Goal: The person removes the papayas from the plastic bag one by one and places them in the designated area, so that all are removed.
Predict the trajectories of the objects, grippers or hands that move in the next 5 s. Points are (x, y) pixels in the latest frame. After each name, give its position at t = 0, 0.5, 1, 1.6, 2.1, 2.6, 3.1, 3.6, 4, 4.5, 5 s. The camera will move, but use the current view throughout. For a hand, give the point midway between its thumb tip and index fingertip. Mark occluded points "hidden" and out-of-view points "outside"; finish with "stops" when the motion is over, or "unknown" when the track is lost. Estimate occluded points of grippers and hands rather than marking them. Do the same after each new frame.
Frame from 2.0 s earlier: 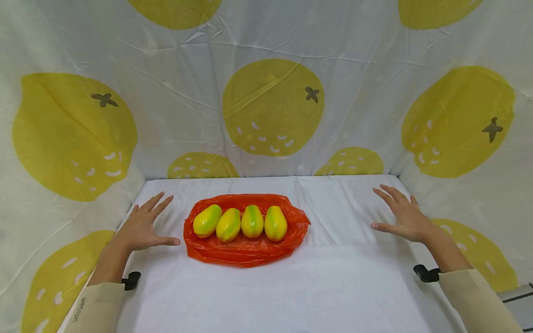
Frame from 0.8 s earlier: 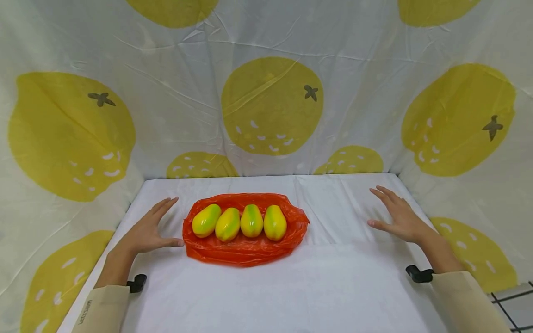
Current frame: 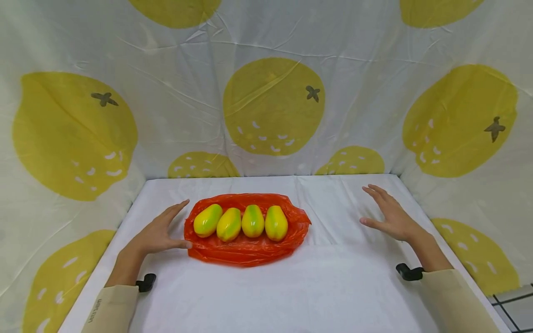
left hand: (185, 223) (191, 222) (196, 221) (201, 221) stops
right hand: (358, 204) (345, 203) (329, 207) (311, 210) (292, 215) (280, 219) (273, 222) (270, 223) (267, 223) (269, 221) (273, 219)

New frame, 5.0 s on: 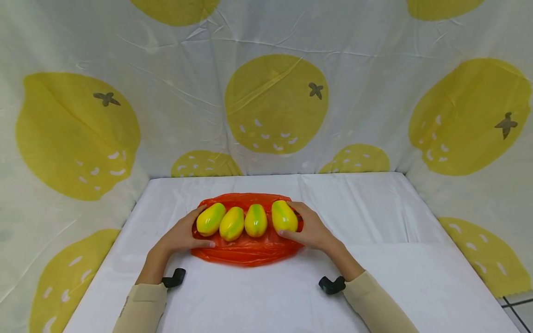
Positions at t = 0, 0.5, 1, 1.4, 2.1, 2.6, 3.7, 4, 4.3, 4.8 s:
yellow-green papaya: (284, 216) (296, 212) (308, 208) (316, 209) (325, 212) (327, 215) (322, 218) stops
right hand: (276, 218) (288, 213) (301, 209) (310, 209) (319, 212) (321, 216) (317, 218) (318, 218) (321, 217) (325, 212)

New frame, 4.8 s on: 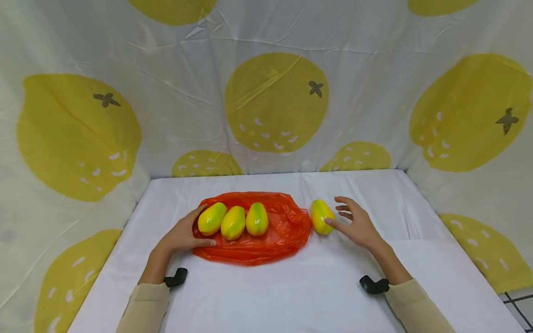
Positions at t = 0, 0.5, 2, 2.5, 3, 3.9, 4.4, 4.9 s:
right hand: (325, 210) (321, 206) (285, 208) (273, 210) (263, 215) (250, 218) stops

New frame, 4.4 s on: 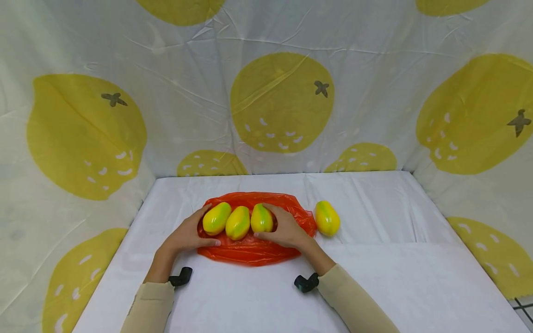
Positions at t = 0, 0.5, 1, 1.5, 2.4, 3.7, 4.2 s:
yellow-green papaya: (261, 220) (264, 219) (268, 216) (277, 212) (302, 206) (337, 201) (347, 202)
right hand: (253, 220) (256, 220) (261, 217) (270, 213) (296, 208) (332, 202) (343, 203)

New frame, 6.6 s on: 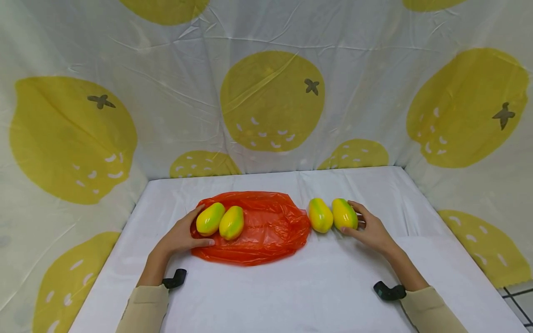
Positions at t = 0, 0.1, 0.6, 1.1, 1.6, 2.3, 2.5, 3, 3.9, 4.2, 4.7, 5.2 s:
right hand: (339, 215) (340, 215) (342, 214) (345, 210) (345, 204) (331, 198) (326, 197) (303, 196) (271, 203) (258, 205) (241, 215) (229, 221)

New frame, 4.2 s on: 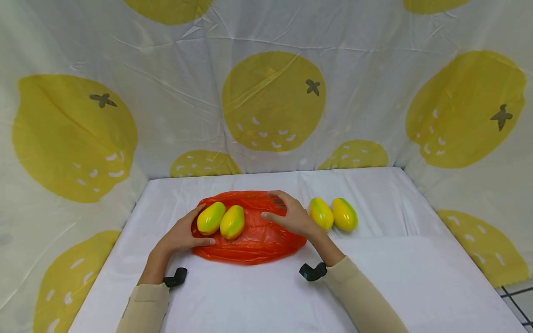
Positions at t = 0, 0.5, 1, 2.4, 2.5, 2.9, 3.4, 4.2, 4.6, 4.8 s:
yellow-green papaya: (232, 222) (232, 222) (232, 222) (238, 221) (240, 220) (247, 217) (253, 213) (273, 211) (284, 208) (291, 206)
right hand: (259, 205) (242, 214) (230, 220) (232, 219) (233, 219) (240, 216) (247, 213) (267, 212) (279, 210) (285, 208)

